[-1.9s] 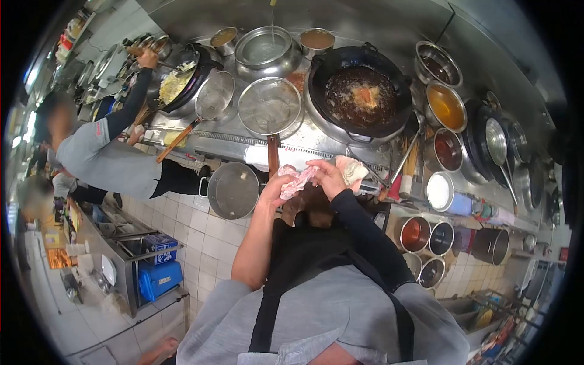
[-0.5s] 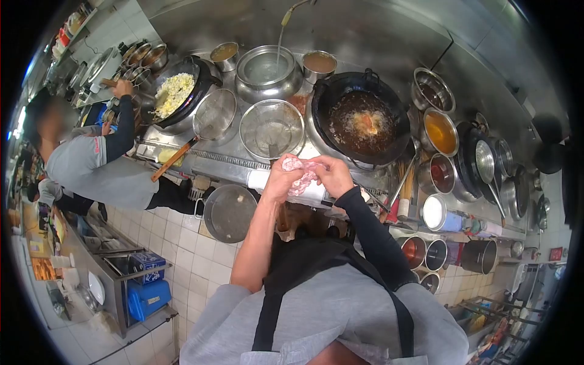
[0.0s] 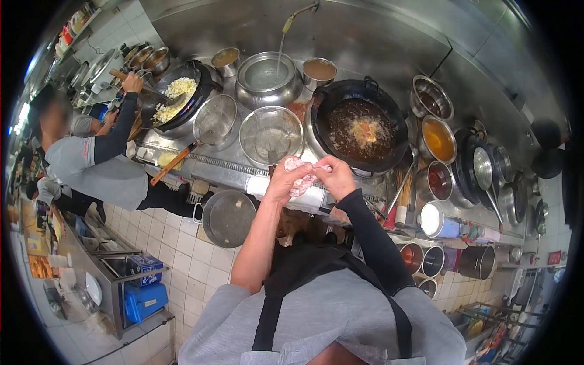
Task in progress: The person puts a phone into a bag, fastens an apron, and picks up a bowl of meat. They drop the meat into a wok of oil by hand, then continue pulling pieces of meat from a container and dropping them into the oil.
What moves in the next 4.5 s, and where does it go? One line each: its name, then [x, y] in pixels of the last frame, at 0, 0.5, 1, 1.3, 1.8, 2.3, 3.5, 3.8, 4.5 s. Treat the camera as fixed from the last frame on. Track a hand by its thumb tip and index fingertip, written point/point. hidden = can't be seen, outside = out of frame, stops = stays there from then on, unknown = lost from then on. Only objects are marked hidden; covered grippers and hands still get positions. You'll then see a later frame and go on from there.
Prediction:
handful of raw pink meat: [299, 175] [293, 174] [306, 169] [307, 170] [309, 166] [307, 164] [316, 171] [315, 172] [323, 176]
left hand: [307, 168]/[303, 162] [300, 168]/[297, 162] [313, 164]/[307, 156] [311, 163]/[305, 157] [314, 159]/[309, 152] [311, 158]/[307, 152] [324, 165]/[322, 161] [325, 168]/[324, 165] [333, 171]/[332, 164]
right hand: [316, 169]/[315, 169] [335, 156]/[328, 151] [322, 169]/[319, 160] [325, 167]/[322, 166] [335, 158]/[334, 159] [335, 159]/[332, 156] [331, 168]/[329, 159] [340, 171]/[338, 167] [341, 171]/[341, 166]

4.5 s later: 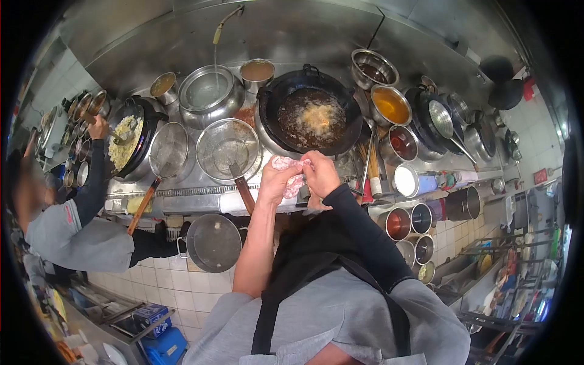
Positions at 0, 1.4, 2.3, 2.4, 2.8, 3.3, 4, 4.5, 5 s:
handful of raw pink meat: [290, 175] [246, 209] [294, 222] [299, 221] [294, 232] [262, 253] [268, 240] [250, 255] [237, 273]
left hand: [299, 167]/[296, 161] [249, 198]/[252, 196] [296, 205]/[289, 205] [302, 204]/[298, 203] [279, 211]/[296, 213] [253, 235]/[266, 233] [268, 229]/[270, 227] [240, 249]/[238, 244] [230, 258]/[233, 258]
right hand: [306, 165]/[305, 160] [339, 163]/[329, 163] [296, 217]/[287, 201] [303, 216]/[293, 201] [300, 213]/[293, 214] [278, 239]/[267, 223] [268, 218]/[267, 217] [237, 236]/[238, 236] [263, 190]/[259, 190]

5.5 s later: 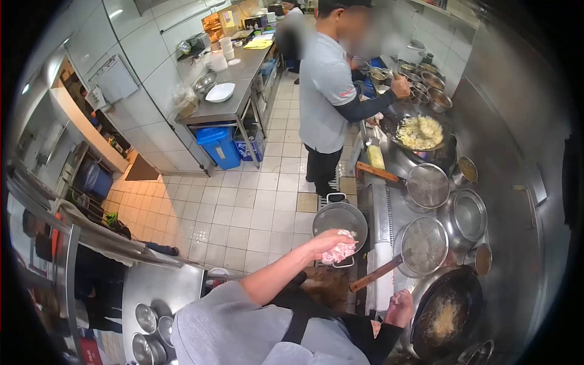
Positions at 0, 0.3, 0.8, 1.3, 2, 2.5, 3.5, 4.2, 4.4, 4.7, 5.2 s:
handful of raw pink meat: [339, 248] [336, 254] [345, 255] [355, 266] [370, 284] [314, 239] [333, 244] [338, 245] [338, 242] [342, 246] [353, 252]
small piece of raw meat: hidden hidden hidden hidden hidden hidden hidden [353, 264] [363, 272] [368, 279] [390, 299]
left hand: [352, 240]/[353, 242] [350, 244]/[352, 248] [358, 248]/[359, 250] [368, 258]/[365, 263] [379, 275]/[380, 278] [315, 247]/[319, 234] [332, 253]/[337, 243] [339, 255]/[346, 244] [339, 252]/[347, 241] [342, 254]/[350, 242] [355, 259]/[361, 249]
right hand: [402, 294]/[404, 289] [362, 284]/[360, 284] [381, 282]/[376, 284] [423, 336]/[431, 332] [382, 318]/[395, 310] [320, 258]/[324, 252] [333, 266]/[345, 252] [357, 270]/[359, 262] [366, 277]/[366, 268] [379, 284]/[375, 276] [398, 299]/[390, 286]

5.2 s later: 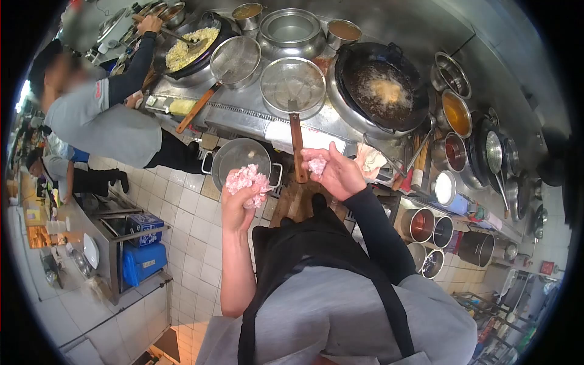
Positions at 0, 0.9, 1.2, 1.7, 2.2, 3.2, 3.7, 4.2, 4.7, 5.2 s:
handful of raw pink meat: [247, 184] [294, 143] [309, 139] [313, 155] [311, 152] [329, 144] [308, 147] [287, 152] [303, 156] [306, 161]
small piece of raw meat: [317, 166] [368, 87] [374, 63] hidden hidden hidden hidden hidden hidden hidden
left hand: [255, 186]/[248, 173] [305, 146]/[293, 134] [313, 133]/[312, 128] [315, 145]/[316, 145] [311, 148]/[314, 138] [336, 145]/[334, 142] [315, 142]/[311, 139] [289, 144]/[292, 140] [311, 155]/[305, 147] [307, 154]/[307, 147]
right hand: [327, 146]/[307, 150] [367, 102]/[369, 87] [325, 129]/[318, 111] [331, 153]/[328, 149] [344, 142]/[334, 138] [355, 122]/[347, 113] [366, 123]/[364, 122] [378, 111]/[380, 102] [306, 170]/[301, 148] [325, 158]/[320, 153]

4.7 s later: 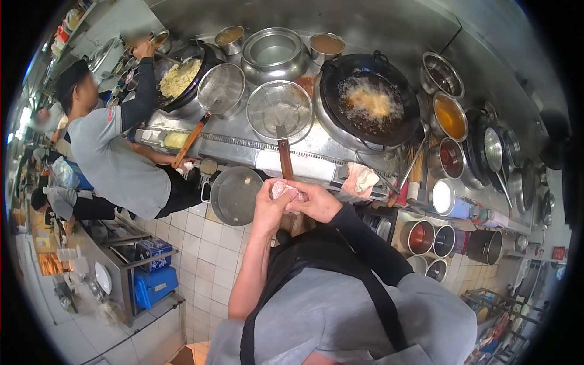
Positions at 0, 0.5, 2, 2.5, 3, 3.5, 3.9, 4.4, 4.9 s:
handful of raw pink meat: [286, 193] [285, 201] [248, 228] [277, 215] [284, 199] [279, 195] [265, 194] [257, 203] [255, 215]
left hand: [293, 191]/[287, 183] [283, 196]/[284, 188] [260, 235]/[256, 222] [284, 218]/[283, 204] [292, 203]/[290, 187] [286, 202]/[284, 191] [281, 202]/[282, 190] [264, 203]/[266, 193] [257, 211]/[259, 201]
right hand: [289, 206]/[283, 184] [303, 197]/[298, 192] [312, 224]/[307, 220] [304, 232]/[299, 217] [308, 184]/[301, 178] [308, 191]/[299, 184] [309, 190]/[309, 187] [346, 163]/[343, 160] [370, 136]/[369, 130]

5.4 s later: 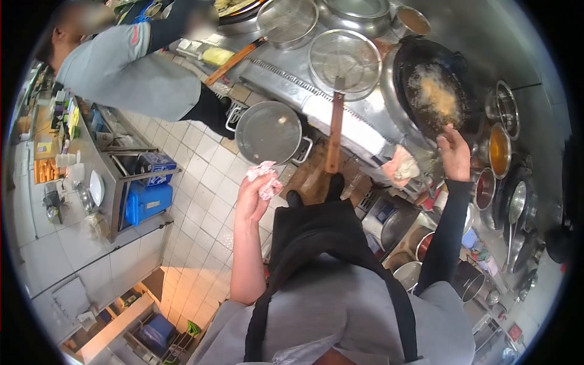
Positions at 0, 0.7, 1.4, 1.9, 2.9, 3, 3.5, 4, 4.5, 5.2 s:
handful of raw pink meat: [265, 179] [240, 197] [235, 203] [241, 201] [249, 195] [244, 192] [222, 242] [286, 191] [365, 141] [358, 130]
flat mesh skimmer with wooden handle: hidden hidden hidden hidden hidden [304, 172] [212, 177] [448, 95] [445, 101] [445, 101]
left hand: [268, 175]/[271, 164] [243, 194]/[247, 186] [238, 198]/[239, 194] [244, 196]/[245, 193] [251, 192]/[252, 187] [246, 189]/[248, 183] [227, 255]/[232, 229] [288, 185]/[298, 175] [372, 132]/[373, 125] [358, 124]/[361, 116]
right hand: [440, 139]/[445, 127] [161, 233]/[143, 205] [321, 145]/[316, 152] [316, 137]/[313, 143] [310, 183]/[311, 188] [302, 187]/[303, 194] [277, 236]/[286, 236] [457, 187]/[466, 185] [419, 165]/[428, 145] [378, 137]/[374, 126]

